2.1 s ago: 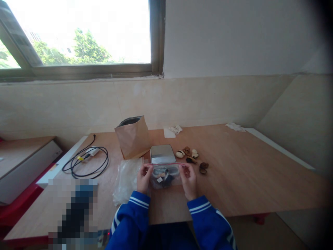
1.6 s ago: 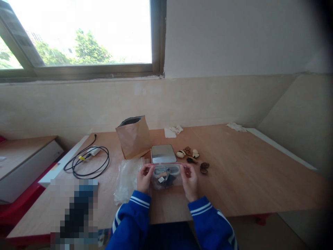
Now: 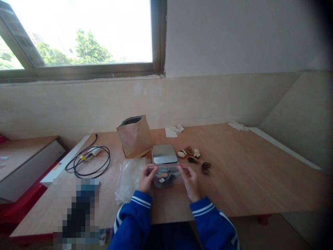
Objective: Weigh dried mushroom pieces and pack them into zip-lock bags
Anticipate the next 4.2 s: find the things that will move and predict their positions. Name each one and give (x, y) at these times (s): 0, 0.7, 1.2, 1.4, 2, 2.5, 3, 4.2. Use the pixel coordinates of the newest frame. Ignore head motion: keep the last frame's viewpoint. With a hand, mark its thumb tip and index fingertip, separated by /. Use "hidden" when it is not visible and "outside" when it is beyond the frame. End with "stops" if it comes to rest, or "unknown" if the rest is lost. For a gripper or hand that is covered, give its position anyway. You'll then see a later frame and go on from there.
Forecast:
filled clear zip-lock bag: (167, 176) (166, 178) (166, 178) (166, 178) (167, 178) (169, 177) (167, 185) (166, 184)
left hand: (157, 168)/(157, 167) (159, 170)/(157, 170) (162, 171)/(160, 169) (162, 171)/(162, 170) (162, 172)/(161, 171) (169, 171)/(170, 171) (163, 174)/(163, 173) (160, 175)/(161, 175)
right hand: (179, 168)/(178, 167) (175, 170)/(175, 168) (176, 171)/(173, 168) (174, 172)/(171, 170) (175, 172)/(173, 172) (172, 173)/(172, 172) (169, 174)/(169, 176) (168, 173)/(167, 175)

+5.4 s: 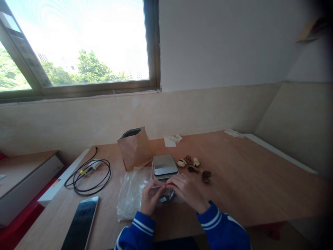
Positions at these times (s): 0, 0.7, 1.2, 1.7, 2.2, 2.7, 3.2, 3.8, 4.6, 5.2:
left hand: (165, 187)/(165, 187) (165, 185)/(165, 185) (162, 184)/(162, 181) (164, 185)/(164, 185) (164, 185)/(164, 185) (168, 186)/(167, 187) (168, 186)/(167, 185) (167, 186)/(167, 186) (164, 183)/(165, 183) (167, 186)/(168, 186)
right hand: (169, 185)/(168, 187) (172, 183)/(171, 187) (177, 183)/(175, 182) (175, 183)/(174, 183) (174, 184)/(172, 183) (173, 185)/(172, 186) (174, 185)/(174, 185) (173, 185)/(172, 186) (179, 184)/(176, 178) (174, 182)/(173, 187)

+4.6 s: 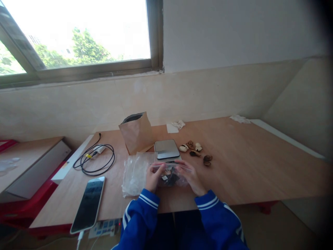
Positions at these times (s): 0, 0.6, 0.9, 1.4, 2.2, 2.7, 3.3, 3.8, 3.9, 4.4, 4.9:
filled clear zip-lock bag: (170, 176) (169, 179) (167, 180) (167, 179) (166, 173) (168, 174) (203, 161) (215, 153) (216, 152) (213, 141) (215, 143)
dark curled mushroom piece: (208, 160) (208, 160) (208, 160) (208, 160) (208, 160) (208, 160) (208, 160) (208, 160) (208, 160) (208, 160) (203, 153)
left hand: (165, 166)/(166, 165) (168, 168)/(168, 168) (164, 168)/(163, 167) (162, 167)/(163, 167) (154, 163)/(155, 164) (151, 162)/(157, 164) (155, 162)/(161, 161) (143, 175)/(145, 168) (141, 176)/(144, 169) (142, 179)/(142, 170) (141, 179)/(141, 170)
right hand: (179, 167)/(176, 161) (175, 165)/(174, 169) (170, 169)/(169, 168) (171, 165)/(169, 169) (176, 164)/(176, 168) (184, 162)/(185, 167) (217, 143)/(215, 147) unknown

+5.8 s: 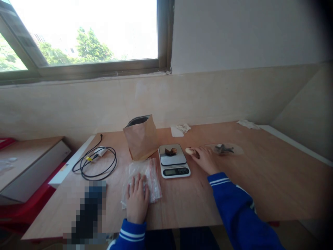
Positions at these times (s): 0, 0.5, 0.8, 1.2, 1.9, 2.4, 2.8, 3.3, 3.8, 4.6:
pale oval mushroom piece: (190, 151) (175, 153) stops
pale mushroom piece: (207, 153) (207, 153) (206, 156) (205, 161) (166, 156) (169, 156) stops
dark narrow mushroom piece: (204, 161) (204, 161) (204, 161) (204, 161) (204, 161) (204, 161) (204, 161) (204, 161) (204, 163) (178, 158)
brown wrinkled mushroom piece: (199, 151) (199, 151) (199, 151) (199, 151) (199, 151) (198, 151) (198, 152) (182, 159) (206, 158) (206, 158)
right hand: (194, 154)/(191, 150) (182, 155)/(178, 150) (200, 156)/(202, 148) (201, 160)/(202, 155) (166, 158)/(164, 156) (197, 152)/(196, 147) (199, 155)/(199, 151) (185, 165)/(182, 162) (201, 161)/(204, 153) (190, 165)/(185, 163)

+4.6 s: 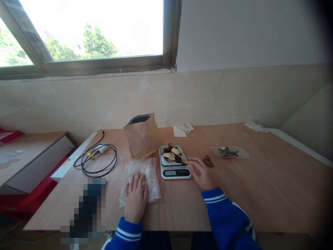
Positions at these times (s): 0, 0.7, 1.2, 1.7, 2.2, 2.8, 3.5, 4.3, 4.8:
clear zip-lock bag with red strip: (143, 179) (141, 180) (150, 180) (143, 179) stops
pale mushroom piece: (169, 156) (169, 156) (169, 156) (169, 156) (169, 156) (169, 156) (193, 147) (194, 162) (194, 162)
brown wrinkled mushroom piece: (208, 161) (208, 161) (208, 161) (208, 161) (208, 161) (208, 161) (201, 158) (194, 155) (170, 157)
left hand: (144, 186)/(145, 176) (144, 184)/(141, 175) (159, 189)/(158, 174) (146, 183)/(144, 170) (149, 186)/(147, 174) stops
right hand: (190, 166)/(186, 164) (201, 182)/(196, 181) (168, 187)/(163, 191) (188, 170)/(183, 170) (181, 162)/(178, 156) (177, 158)/(176, 150) (191, 149)/(191, 146) (193, 159)/(193, 157) (186, 165)/(181, 161)

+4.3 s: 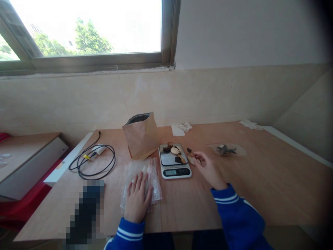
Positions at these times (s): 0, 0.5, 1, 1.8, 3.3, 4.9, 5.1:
clear zip-lock bag with red strip: (144, 181) (144, 181) (144, 181) (144, 181) (150, 157) (152, 159) (151, 161)
brown wrinkled mushroom piece: (194, 154) (170, 157) (170, 157) (170, 157) (170, 157) (157, 160) (155, 168)
left hand: (149, 189)/(147, 175) (149, 189)/(147, 175) (149, 188)/(147, 175) (149, 188)/(147, 175) (141, 160)/(144, 153) (144, 167)/(145, 160) (143, 167)/(144, 161)
right hand: (194, 159)/(193, 156) (186, 165)/(181, 161) (213, 177)/(209, 176) (212, 179)/(207, 177) (157, 206)/(149, 200) (171, 149)/(164, 147) (172, 154)/(167, 152)

